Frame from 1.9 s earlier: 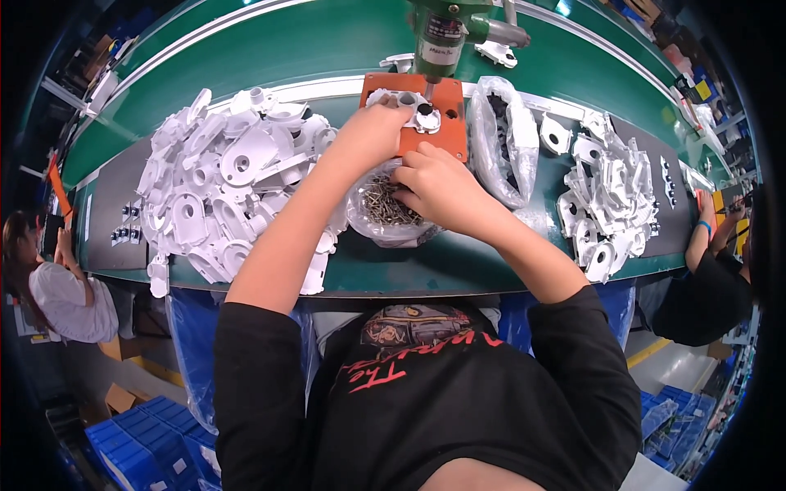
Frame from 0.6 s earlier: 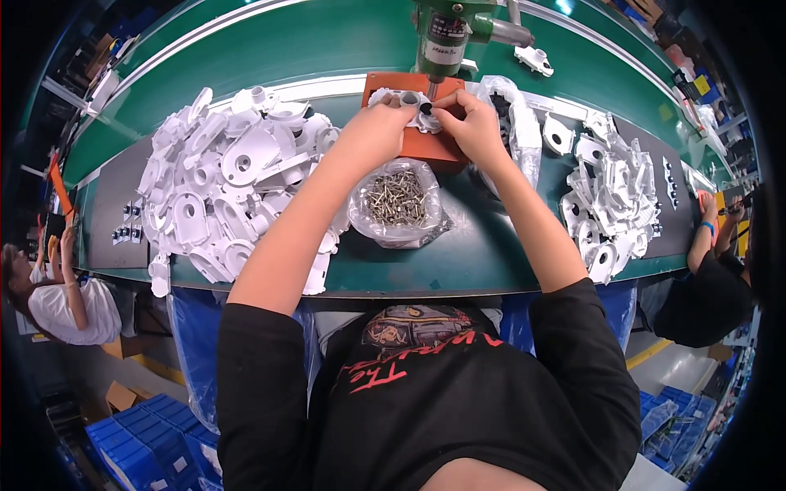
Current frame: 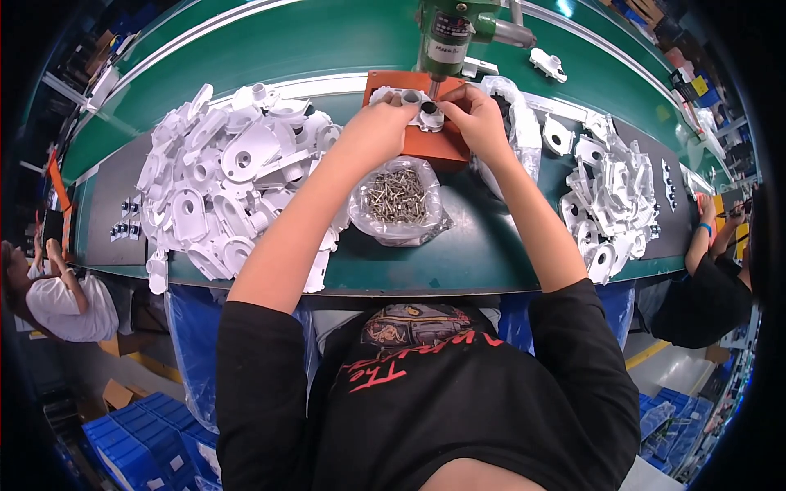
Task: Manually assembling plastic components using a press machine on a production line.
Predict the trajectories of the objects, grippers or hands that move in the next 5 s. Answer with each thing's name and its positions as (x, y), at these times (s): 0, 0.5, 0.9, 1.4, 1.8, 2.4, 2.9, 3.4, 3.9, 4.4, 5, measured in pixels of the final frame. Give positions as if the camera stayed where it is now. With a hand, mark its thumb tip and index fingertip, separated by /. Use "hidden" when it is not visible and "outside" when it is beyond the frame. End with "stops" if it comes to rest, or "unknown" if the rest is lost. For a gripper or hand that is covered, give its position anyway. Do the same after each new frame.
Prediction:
white plastic housing with tube socket: (480, 66) (480, 66) (480, 66) (480, 66) (528, 74) (514, 134) (471, 204) stops
right hand: (444, 103)/(446, 102) (448, 100)/(449, 98) (478, 77)/(472, 73) (539, 65)/(534, 62) (540, 77)/(543, 64) (540, 126)/(530, 116) (503, 141)/(494, 130) (449, 94)/(445, 87) (443, 92)/(437, 82) (440, 93)/(434, 83) (437, 107)/(436, 103)

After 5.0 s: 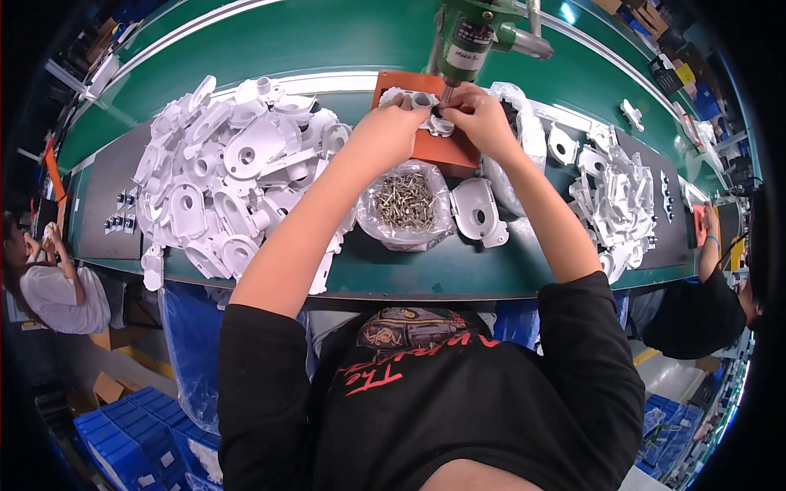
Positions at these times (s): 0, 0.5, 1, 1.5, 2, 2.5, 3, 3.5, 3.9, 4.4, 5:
white plastic assembly with black cap: (418, 109) (416, 107) (400, 106) (432, 107) (354, 52) (412, 21) stops
white plastic housing with tube socket: (478, 212) (478, 212) (478, 212) (478, 212) (478, 212) (487, 226) (501, 212) (456, 157) (427, 105) (422, 110) (419, 108)
white plastic cover plate: (561, 146) (561, 146) (561, 146) (561, 146) (564, 137) (582, 160) (529, 210) (480, 160) (456, 114) (448, 121) hidden
metal press lever: (534, 16) (535, 7) (537, 100) (534, 15) (535, 23) stops
left hand: (405, 128)/(418, 118) (407, 126)/(420, 117) (381, 134)/(392, 120) (424, 117)/(421, 80) (356, 57)/(341, 32) (485, 202)/(503, 190) (497, 208)/(489, 200) (447, 188)/(444, 172) (420, 120)/(423, 114) (407, 131)/(417, 125) (403, 128)/(418, 122)
right hand: (445, 111)/(444, 106) outside (524, 337)/(550, 303) outside (558, 151)/(559, 138) (587, 158)/(580, 144) (524, 216)/(527, 165) (520, 170)/(510, 139) (508, 136)/(510, 132) (477, 109)/(474, 97) (445, 113)/(446, 108)

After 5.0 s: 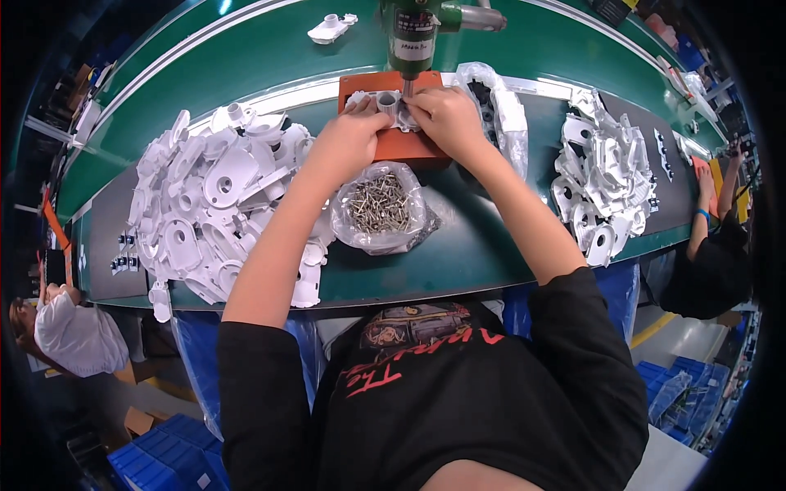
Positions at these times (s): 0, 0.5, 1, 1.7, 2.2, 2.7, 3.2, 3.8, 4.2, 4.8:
white plastic housing with tube socket: (383, 108) (382, 109) (384, 109) (382, 110) (381, 110) (376, 111) (354, 120) (397, 110) (367, 86) (300, 54)
metal press lever: (484, 5) (484, 5) (484, 5) (484, 5) (484, 5) (484, 5) (506, 30) outside outside outside
left hand: (369, 131)/(385, 123) (370, 127)/(388, 118) (377, 130)/(386, 124) (371, 132)/(387, 124) (371, 131)/(385, 123) (374, 131)/(388, 122) (362, 145)/(370, 131) (396, 113)/(384, 81) (364, 92)/(356, 63) (312, 57)/(288, 37)
right hand: (411, 108)/(411, 102) (390, 167)/(390, 154) (377, 187)/(377, 179) (414, 93)/(413, 95) (409, 102)/(413, 99) (469, 2)/outside (434, 116)/(444, 91) outside (587, 137)/(590, 111) (600, 155)/(612, 141)

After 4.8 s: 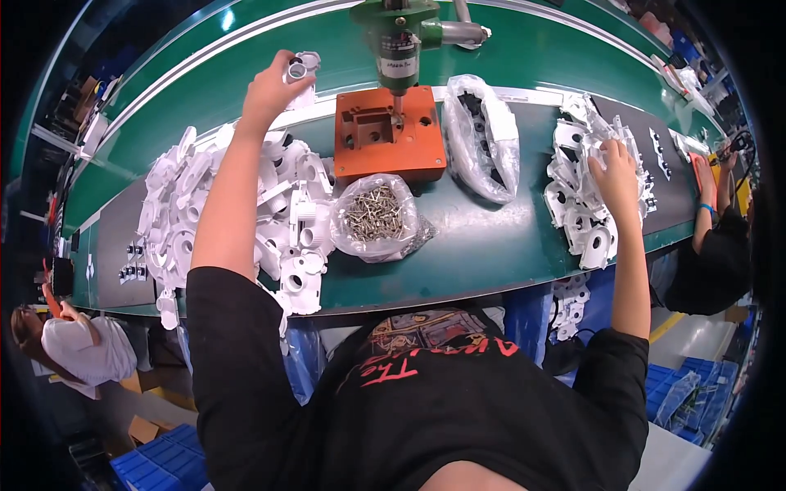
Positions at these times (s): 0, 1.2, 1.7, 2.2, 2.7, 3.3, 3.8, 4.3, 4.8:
white plastic housing with tube socket: (298, 74) (317, 74) stops
white plastic housing with tube socket: hidden hidden (279, 199) (307, 194) (422, 213) (377, 175) (383, 119) (381, 123) (376, 123)
white plastic cover plate: hidden hidden (558, 148) (549, 150) (444, 216) (390, 177) (401, 123) (402, 131) hidden
left hand: (311, 75)/(288, 56) (300, 197)/(289, 165) (264, 204)/(265, 168) (300, 187)/(289, 169) (421, 221)/(409, 190) (383, 203)/(367, 190) (366, 137)/(367, 131) (378, 145)/(375, 140) (369, 141)/(373, 134)
right hand: (592, 158)/(604, 144) (589, 155)/(592, 143) (558, 162)/(560, 123) (547, 163)/(538, 138) (453, 232)/(421, 155) (454, 172)/(441, 127) (476, 121)/(477, 119) (467, 98)/(460, 86) (403, 125)/(403, 117)

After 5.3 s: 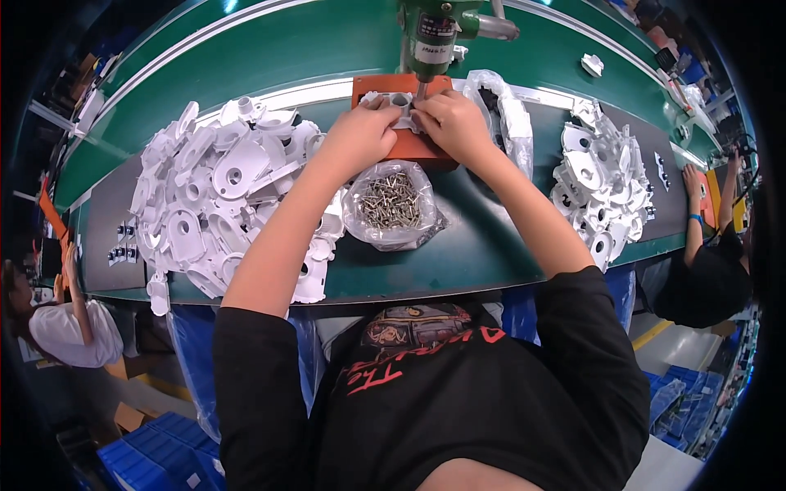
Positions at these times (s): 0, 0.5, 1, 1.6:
right hand: (420, 115)/(419, 106) (411, 146)/(409, 138) (386, 196)/(379, 188) (444, 103)/(439, 99)

